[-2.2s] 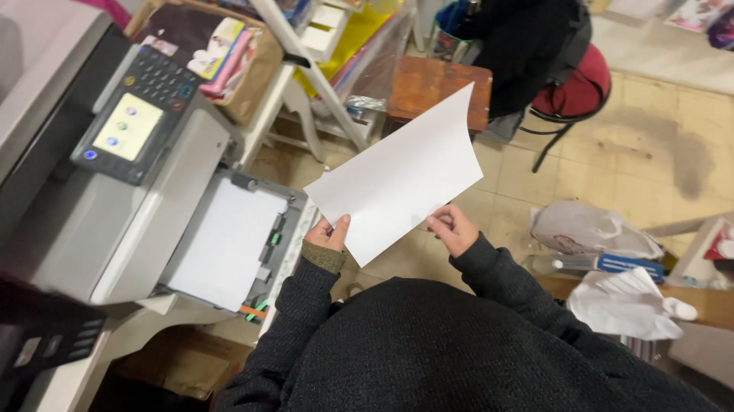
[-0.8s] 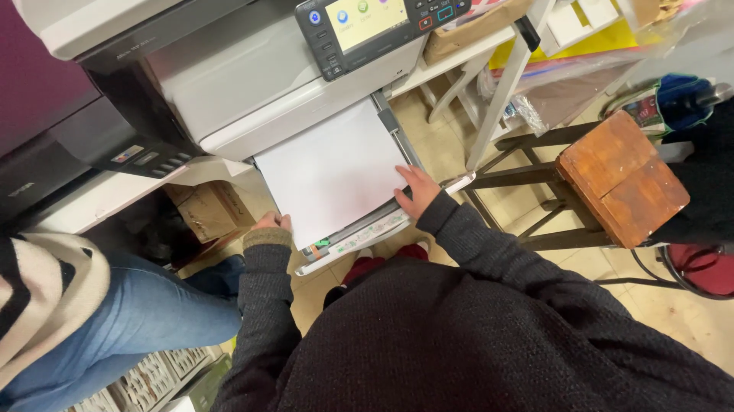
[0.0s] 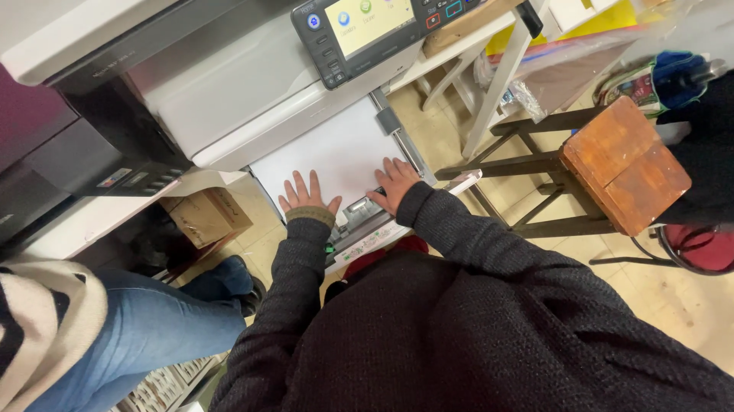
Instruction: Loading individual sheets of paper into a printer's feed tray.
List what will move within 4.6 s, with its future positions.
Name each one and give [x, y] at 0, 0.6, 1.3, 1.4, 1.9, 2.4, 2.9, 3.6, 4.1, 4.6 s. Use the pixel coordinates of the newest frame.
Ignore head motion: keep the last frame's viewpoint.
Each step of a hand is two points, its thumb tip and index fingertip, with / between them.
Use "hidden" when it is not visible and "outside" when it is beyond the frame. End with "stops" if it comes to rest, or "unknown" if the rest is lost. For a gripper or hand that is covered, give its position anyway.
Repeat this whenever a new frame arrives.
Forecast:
white paper sheet: [329, 162] [336, 165] [342, 180] [342, 180] [342, 180] [342, 180] [342, 180] [342, 180] [342, 180] hidden
white paper sheet: hidden hidden outside outside outside outside outside [622, 321] [458, 207] [353, 188]
left hand: [340, 200]/[310, 172] [370, 215]/[364, 191] [555, 370]/[572, 351] [570, 411]/[589, 394] outside outside outside [592, 347]/[585, 332] [393, 232]/[389, 225] [312, 232]/[308, 243]
right hand: [369, 194]/[379, 169] [396, 214]/[399, 188] outside/[591, 404] outside outside outside outside outside/[625, 393] [532, 259]/[532, 249] [433, 198]/[432, 186]

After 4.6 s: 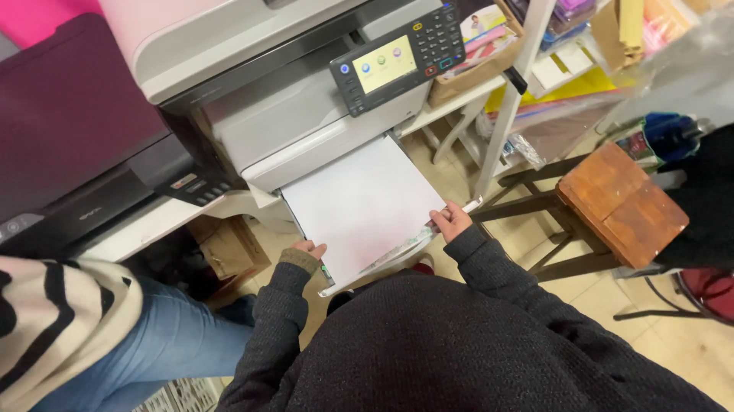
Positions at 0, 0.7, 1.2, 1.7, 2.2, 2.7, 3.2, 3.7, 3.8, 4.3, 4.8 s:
white paper sheet: [362, 208] [342, 191] [335, 187] [339, 184] [345, 204] stops
left hand: [326, 245]/[321, 257] [296, 208]/[292, 216] [316, 196]/[298, 178] [326, 217]/[308, 212] [377, 220]/[370, 218] [526, 313]/[522, 303] outside outside outside outside outside
right hand: [432, 212]/[431, 204] [382, 207]/[383, 192] [370, 212]/[381, 192] [372, 207]/[387, 199] [412, 234]/[413, 220] [545, 358]/[552, 346] outside outside outside outside outside

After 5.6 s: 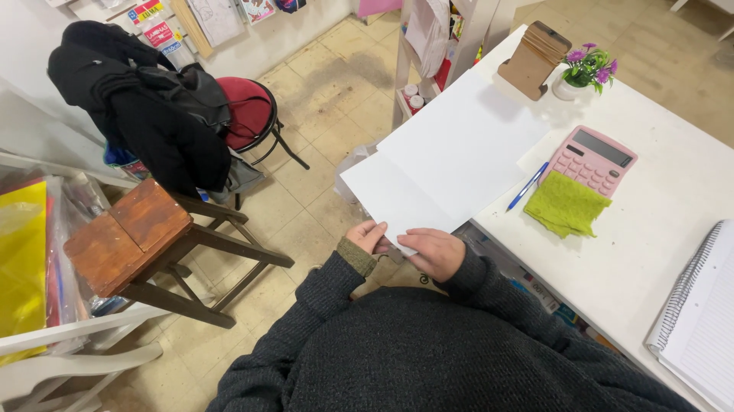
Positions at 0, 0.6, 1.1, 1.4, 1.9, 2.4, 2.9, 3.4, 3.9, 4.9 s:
white paper sheet: [427, 177] [398, 181] [272, 254] [190, 338] outside outside outside outside outside outside
left hand: [383, 223]/[390, 228] [346, 226]/[349, 230] [206, 347]/[212, 351] outside outside outside outside outside outside outside
right hand: [410, 255]/[402, 238] [413, 249]/[400, 251] [307, 246]/[305, 238] [207, 317]/[204, 313] outside outside outside outside outside outside

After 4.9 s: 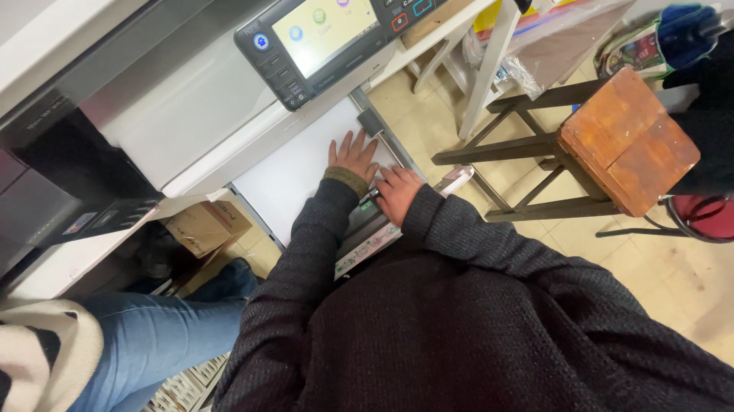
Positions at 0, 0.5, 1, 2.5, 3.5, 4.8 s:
left hand: [375, 167]/[373, 139] [333, 167]/[310, 144] [375, 195]/[362, 177] outside outside outside
right hand: [379, 201]/[376, 180] [372, 201]/[377, 174] [390, 220]/[396, 191] outside outside outside

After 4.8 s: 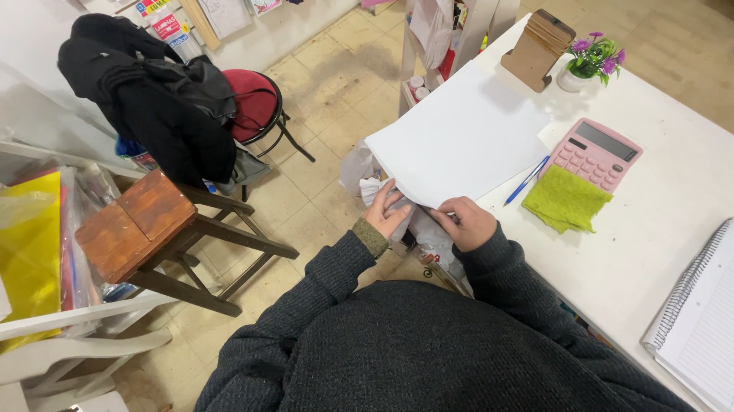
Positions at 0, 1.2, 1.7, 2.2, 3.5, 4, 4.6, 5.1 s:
white paper sheet: [454, 140] [318, 182] [162, 293] outside outside outside outside outside
left hand: [407, 208]/[391, 179] [321, 232]/[329, 228] [147, 374]/[158, 364] outside outside outside outside outside
right hand: [434, 216]/[442, 212] [349, 265]/[341, 258] [221, 320]/[229, 311] [72, 400]/[73, 382] outside outside outside outside

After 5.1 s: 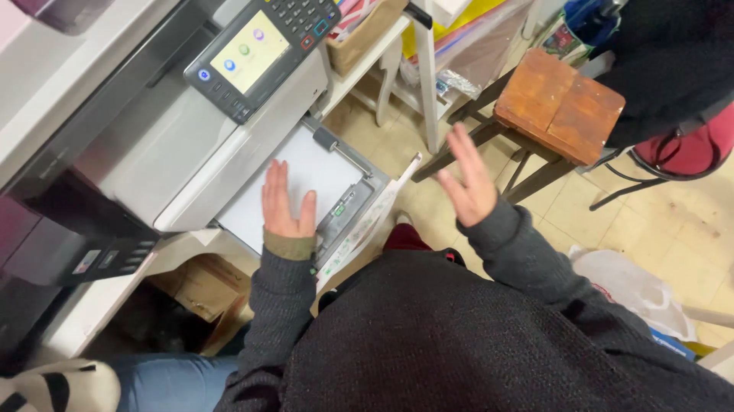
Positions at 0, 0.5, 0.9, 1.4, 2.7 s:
left hand: [310, 191]/[280, 162] [208, 192]/[193, 154] [561, 229]/[547, 164] [615, 248]/[589, 174] [612, 248]/[581, 178]
right hand: [446, 173]/[452, 132] outside [581, 246]/[566, 175] [662, 270]/[631, 185] [644, 260]/[610, 189]

